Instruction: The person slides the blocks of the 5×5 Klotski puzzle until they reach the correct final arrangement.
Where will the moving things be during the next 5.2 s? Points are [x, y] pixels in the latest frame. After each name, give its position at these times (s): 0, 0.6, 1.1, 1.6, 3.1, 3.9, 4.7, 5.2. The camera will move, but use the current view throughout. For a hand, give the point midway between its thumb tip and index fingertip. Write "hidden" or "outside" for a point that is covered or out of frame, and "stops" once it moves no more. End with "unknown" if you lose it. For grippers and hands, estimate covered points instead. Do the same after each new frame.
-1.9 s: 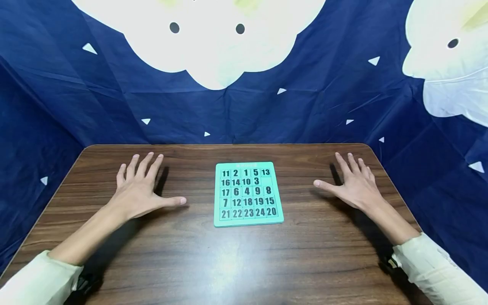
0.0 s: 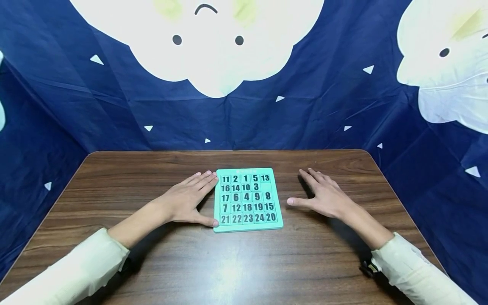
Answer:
mint number tile 14: [236, 188] [236, 188] [236, 188] [236, 188] [245, 188] stops
mint number tile 2: [236, 179] [236, 179] [236, 179] [236, 179] [236, 179] [236, 179] [228, 179] [225, 179]
right hand: [289, 184] [274, 190] unknown

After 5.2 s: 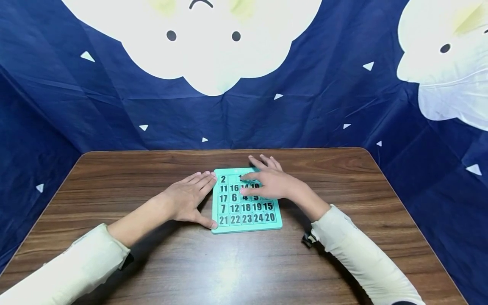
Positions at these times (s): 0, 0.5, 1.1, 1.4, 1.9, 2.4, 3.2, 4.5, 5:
mint number tile 16: [234, 188] [234, 188] [239, 188] [245, 188] stops
mint number tile 11: [223, 189] [223, 189] [223, 189] [223, 189] [234, 188] [234, 185] [234, 180] [234, 178] [224, 180]
mint number tile 2: [223, 179] [223, 179] [223, 179] [223, 179] [223, 179] [223, 188] [230, 189] [230, 189] [234, 188]
mint number tile 1: [242, 178] [232, 184] stops
right hand: [233, 187] [238, 194] [233, 198] [232, 195] [226, 197] [220, 198] [226, 190] [221, 189] [225, 196]

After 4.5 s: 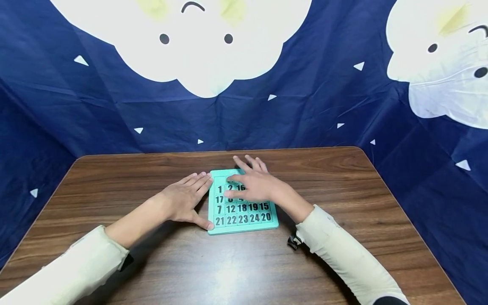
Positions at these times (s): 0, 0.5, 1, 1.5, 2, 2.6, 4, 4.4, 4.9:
mint number tile 16: [240, 188] [240, 188] [239, 188] [221, 189] stops
mint number tile 11: [230, 179] [219, 181] [219, 181] [219, 181] [219, 181] [224, 180] [231, 179] [231, 189] [230, 189]
right hand: [217, 190] [221, 196] [232, 196] [231, 189] [222, 187] [216, 189] [222, 190] [229, 195] [232, 190]

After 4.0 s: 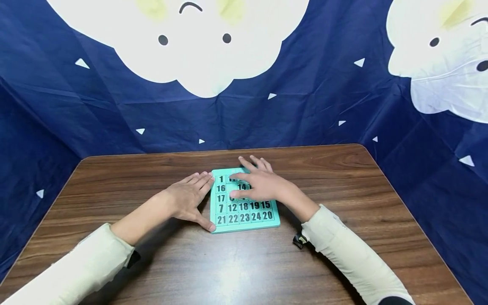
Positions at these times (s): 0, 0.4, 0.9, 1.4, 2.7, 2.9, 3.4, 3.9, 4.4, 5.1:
mint number tile 11: [232, 179] [232, 189] stops
mint number tile 5: [250, 177] [250, 177] [250, 177] [250, 177] [250, 177] [250, 177] [250, 177] [250, 177] [240, 178] [240, 178]
mint number tile 13: hidden hidden hidden [260, 176] [260, 176] [260, 176] [260, 176] [260, 176] [250, 178] [250, 177]
right hand: [223, 189] [230, 194] [233, 189] [252, 192] [251, 207] [254, 208] [260, 197] [263, 192] [249, 190] [251, 195]

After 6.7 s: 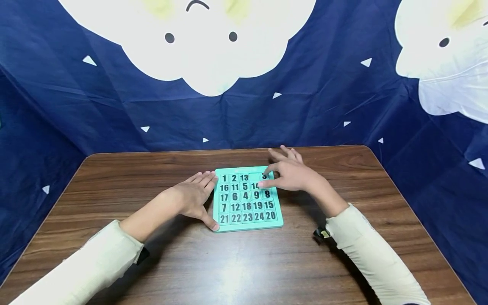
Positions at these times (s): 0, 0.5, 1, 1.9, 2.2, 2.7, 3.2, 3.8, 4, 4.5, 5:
mint number tile 3: [265, 176] [254, 177] [254, 177] [254, 177] [254, 177] [244, 177] [244, 177] [244, 177] [244, 177] hidden hidden
mint number tile 14: [255, 186] [255, 186] [261, 186] [264, 185] stops
mint number tile 5: [245, 186] [245, 186] [245, 186] [245, 186] [245, 186] [256, 185] [254, 176] stops
mint number tile 13: [244, 178] [244, 178] [244, 178] [245, 178] [245, 187] [245, 187] [249, 186] [255, 185] stops
mint number tile 4: [246, 196] [246, 196] [246, 196] [246, 196] [246, 196] [246, 196] [246, 196] [246, 187] [246, 180] stops
mint number tile 6: [235, 197] [235, 197] [235, 197] [235, 197] [235, 197] [235, 197] [235, 197] [235, 197] [236, 196] [241, 196] [246, 195]
mint number tile 17: [224, 197] [224, 197] [224, 197] [224, 197] [224, 197] [224, 197] [224, 197] [224, 197] [224, 197] [227, 197] [235, 196]
right hand: [253, 184] [260, 190] [256, 193] [238, 191] [245, 192] [247, 195] [244, 197] [237, 198] [233, 206] [223, 207] [220, 201]

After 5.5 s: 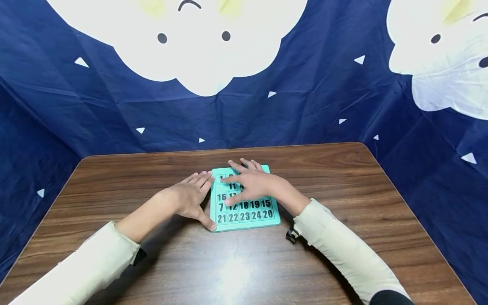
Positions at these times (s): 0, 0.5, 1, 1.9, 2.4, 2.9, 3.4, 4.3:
mint number tile 14: [262, 184] [262, 184] [262, 184] [262, 184] [262, 184] [262, 184] [262, 184] [252, 185]
mint number tile 2: [231, 177] [225, 178] [220, 178] stops
right hand: [216, 192] [218, 189] [229, 187] [246, 197] [246, 195] [242, 190] [249, 193] [246, 187]

